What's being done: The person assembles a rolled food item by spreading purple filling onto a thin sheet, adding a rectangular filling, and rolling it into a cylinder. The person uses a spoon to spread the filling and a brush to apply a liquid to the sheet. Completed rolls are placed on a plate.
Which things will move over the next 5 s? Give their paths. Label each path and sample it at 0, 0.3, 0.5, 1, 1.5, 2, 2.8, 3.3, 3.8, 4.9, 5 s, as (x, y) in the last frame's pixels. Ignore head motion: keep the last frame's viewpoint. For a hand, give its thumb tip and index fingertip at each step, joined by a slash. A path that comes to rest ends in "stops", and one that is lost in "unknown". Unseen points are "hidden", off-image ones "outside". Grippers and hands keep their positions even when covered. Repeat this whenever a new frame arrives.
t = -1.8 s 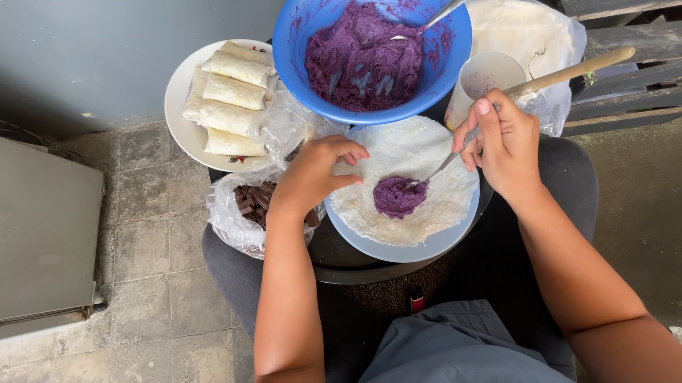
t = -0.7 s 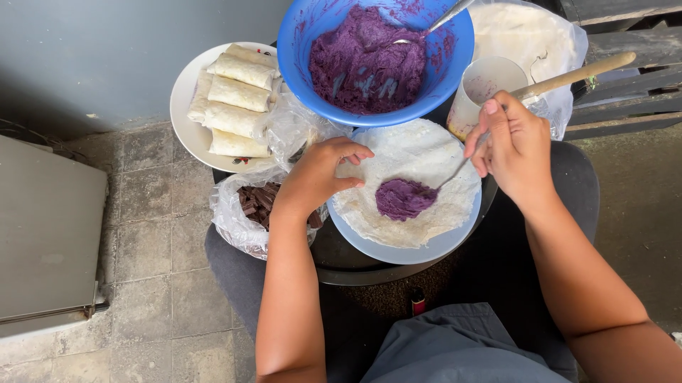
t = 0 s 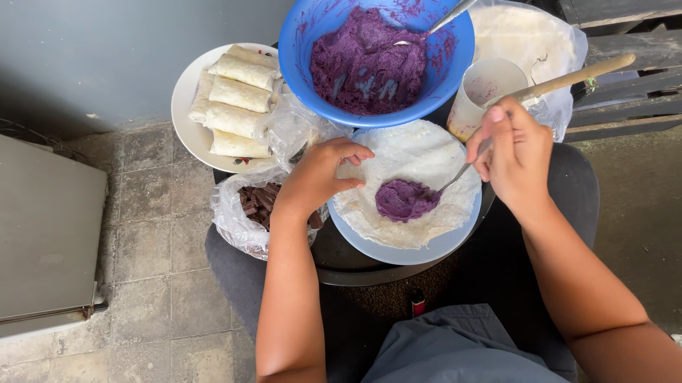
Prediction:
metal spoon: (459, 174) (441, 163) (460, 156) (448, 170) (436, 178) (443, 171) (440, 166) (436, 181) (447, 159) (452, 170) (463, 177)
right hand: (499, 108)/(484, 137) (493, 111)/(474, 135) (533, 138)/(504, 139) (521, 190)/(484, 180) (490, 208)/(456, 194) (510, 206)/(467, 190) (509, 169)/(467, 176) (505, 175)/(462, 186) (508, 144)/(472, 155) (499, 113)/(483, 145) (499, 105)/(484, 144)

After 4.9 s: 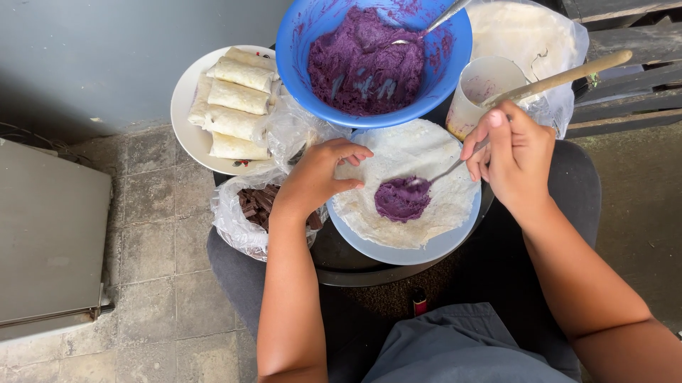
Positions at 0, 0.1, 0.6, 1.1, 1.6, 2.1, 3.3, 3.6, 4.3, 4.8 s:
metal spoon: (450, 169) (461, 176) (462, 165) (455, 176) (455, 176) (468, 168) (445, 148) (451, 156) (458, 179) (462, 149)
right hand: (496, 111)/(481, 143) (496, 103)/(482, 142) (509, 93)/(490, 133) (495, 102)/(476, 138) (490, 102)/(478, 139) (510, 95)/(490, 136) (510, 117)/(476, 140) (512, 128)/(479, 151) (515, 158)/(485, 171) (552, 112)/(511, 131)

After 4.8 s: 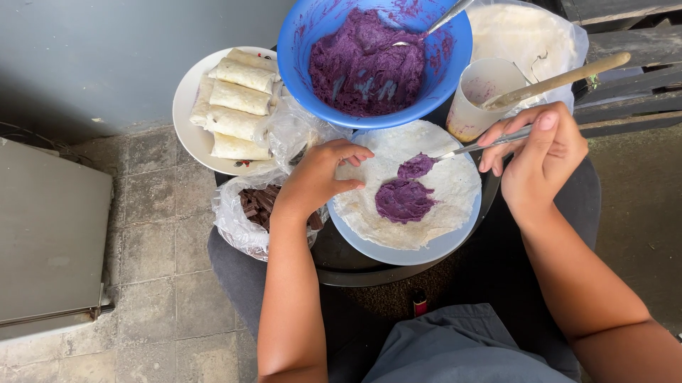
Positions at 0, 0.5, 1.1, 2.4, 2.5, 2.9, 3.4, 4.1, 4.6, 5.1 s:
metal spoon: (462, 150) (426, 82) (421, 95) stops
rectangular chocolate piece: hidden hidden hidden hidden hidden (341, 170) (396, 178) (403, 207) stops
thin chocolate stick: hidden hidden hidden hidden hidden (348, 164) (401, 174) (408, 198) (417, 186) (423, 178)
left hand: (363, 188)/(372, 160) (344, 123)/(351, 111) (277, 109)/(288, 98) (261, 114)/(274, 103) (260, 113)/(274, 103) (308, 115)/(317, 105) (386, 191)/(393, 174) (387, 195)/(399, 193) (389, 209)/(398, 208) (399, 207)/(400, 201)
right hand: (551, 113)/(511, 133) (495, 100)/(460, 99) (388, 99)/(379, 92) (310, 221)/(292, 215) (313, 213)/(296, 209) (359, 173)/(337, 158) (418, 178)/(400, 164) (423, 199)/(415, 194) (433, 187)/(430, 183) (440, 178)/(437, 173)

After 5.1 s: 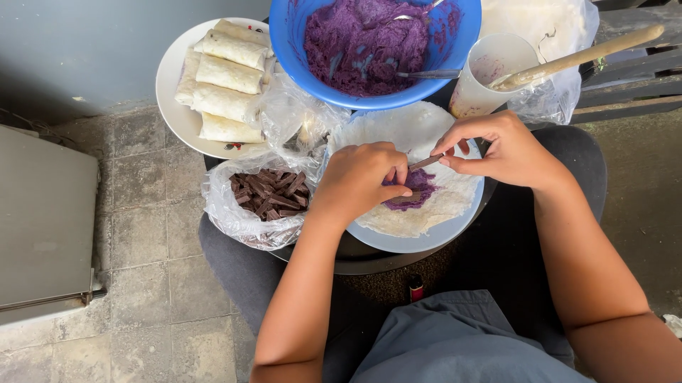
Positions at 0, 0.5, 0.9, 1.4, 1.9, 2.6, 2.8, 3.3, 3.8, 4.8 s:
thin white spring roll wrapper: (405, 170) (405, 170) (405, 170) (405, 170) (405, 170) (401, 161) (400, 154) stops
thin chocolate stick: (425, 162) (419, 162) (347, 173) (299, 176) hidden hidden hidden hidden hidden hidden
left hand: (399, 192)/(400, 186) (406, 177)/(407, 153) (348, 129)/(347, 118) (291, 185)/(296, 175) (351, 187)/(361, 182) (396, 233)/(393, 205) (393, 209)/(392, 199) (389, 200)/(391, 196) (382, 161)/(383, 153) (383, 179)/(395, 164)
right hand: (443, 163)/(441, 157) (433, 162)/(430, 156) (364, 170)/(354, 163) (308, 175)/(295, 170) (387, 163)/(378, 163) (422, 208)/(437, 201) (426, 192)/(437, 191) (412, 199)/(420, 194) (409, 160)/(401, 129) (413, 178)/(400, 156)

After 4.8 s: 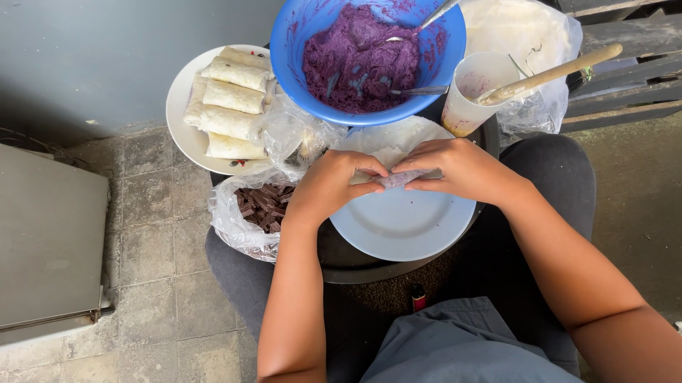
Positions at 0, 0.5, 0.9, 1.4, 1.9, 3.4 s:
left hand: (378, 192)/(388, 178) (389, 184)/(397, 167) (366, 204)/(374, 174) (356, 202)/(362, 178) (350, 189)/(361, 168) (365, 190)/(348, 142)
right hand: (407, 190)/(394, 170) (410, 187)/(400, 168) (394, 195)/(383, 170) (386, 193)/(379, 172) (387, 184)/(381, 167) (387, 196)/(379, 179)

